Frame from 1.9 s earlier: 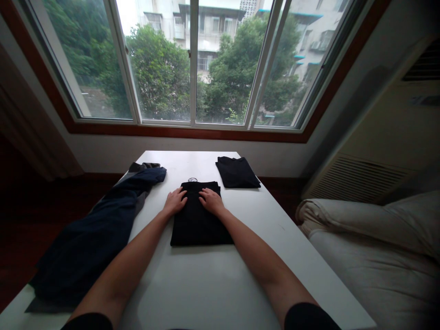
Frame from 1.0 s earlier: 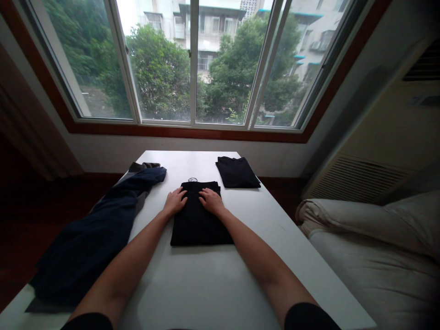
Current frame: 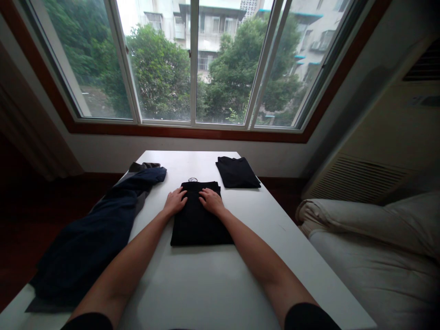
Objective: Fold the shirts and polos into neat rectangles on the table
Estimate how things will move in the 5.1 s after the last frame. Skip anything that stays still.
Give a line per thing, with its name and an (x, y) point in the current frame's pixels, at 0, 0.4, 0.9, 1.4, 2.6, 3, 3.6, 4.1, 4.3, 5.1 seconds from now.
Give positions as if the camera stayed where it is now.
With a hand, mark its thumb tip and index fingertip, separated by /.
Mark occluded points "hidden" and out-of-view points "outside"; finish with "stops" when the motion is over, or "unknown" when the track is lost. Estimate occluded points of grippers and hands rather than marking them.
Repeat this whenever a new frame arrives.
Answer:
right hand: (200, 198)/(199, 193) (200, 198)/(199, 192) (200, 198)/(198, 192) (199, 198)/(198, 192) (204, 196)/(206, 188) (196, 202)/(194, 196) (196, 203)/(193, 195) (201, 199)/(201, 190) (199, 199)/(200, 190) (208, 193)/(211, 187)

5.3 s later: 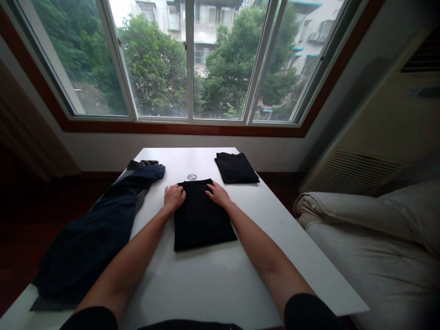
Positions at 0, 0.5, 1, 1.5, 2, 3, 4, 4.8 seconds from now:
left hand: (185, 192)/(185, 193) (194, 198)/(194, 189) (190, 194)/(187, 185) (186, 193)/(181, 184) (179, 190)/(175, 183) (180, 191)/(177, 187) stops

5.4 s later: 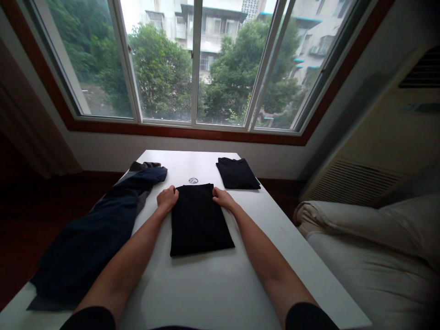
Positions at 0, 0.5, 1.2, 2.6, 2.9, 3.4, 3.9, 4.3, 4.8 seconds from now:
folded black shirt: (199, 219) (204, 212) (203, 208) (197, 194) (195, 191) (194, 186) (199, 184) (248, 204) (254, 141)
left hand: (177, 190)/(175, 191) (184, 193)/(184, 194) (190, 203)/(190, 198) (185, 219)/(190, 212) (187, 205)/(190, 205) (181, 203)/(182, 200) (180, 178)/(179, 177) (192, 170)/(187, 170) (227, 124)/(224, 125)
right hand: (215, 199)/(213, 196) (218, 191)/(216, 191) (217, 197)/(217, 196) (210, 219)/(212, 214) (207, 215)/(208, 205) (216, 194)/(212, 193) (221, 181)/(218, 181) (255, 163)/(252, 162) (270, 125)/(272, 129)

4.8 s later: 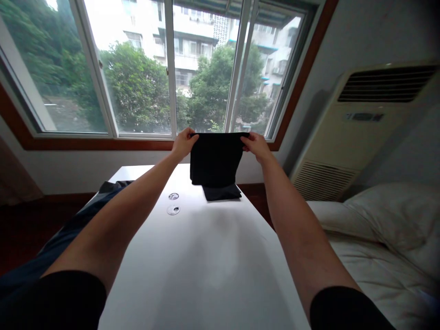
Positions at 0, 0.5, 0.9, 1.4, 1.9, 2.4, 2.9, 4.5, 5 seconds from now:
folded black shirt: (216, 159) (221, 184) (215, 182) stops
navy button-up shirt: (62, 242) (62, 242) (62, 242) (45, 249) (12, 294) hidden (95, 318) hidden (124, 284)
left hand: (197, 138)/(195, 139) (208, 202)/(211, 196) (184, 202)/(187, 198) (119, 204)/(121, 200) (139, 150)/(145, 154) (147, 162)/(148, 155) (159, 188)/(161, 188) outside unknown
right hand: (238, 138)/(240, 141) (240, 191)/(239, 190) (226, 191)/(226, 185) (215, 200)/(217, 193) (185, 192)/(188, 178) (184, 177)/(187, 173) (194, 162)/(195, 165) (252, 87)/(251, 98) unknown

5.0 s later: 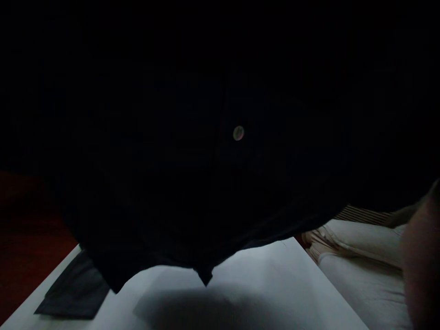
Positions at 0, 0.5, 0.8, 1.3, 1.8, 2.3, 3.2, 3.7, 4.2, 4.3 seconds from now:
navy button-up shirt: (205, 216) (199, 241) (195, 259) (192, 254) (194, 244) (194, 245) (196, 237) (196, 237) (196, 237) (197, 241)

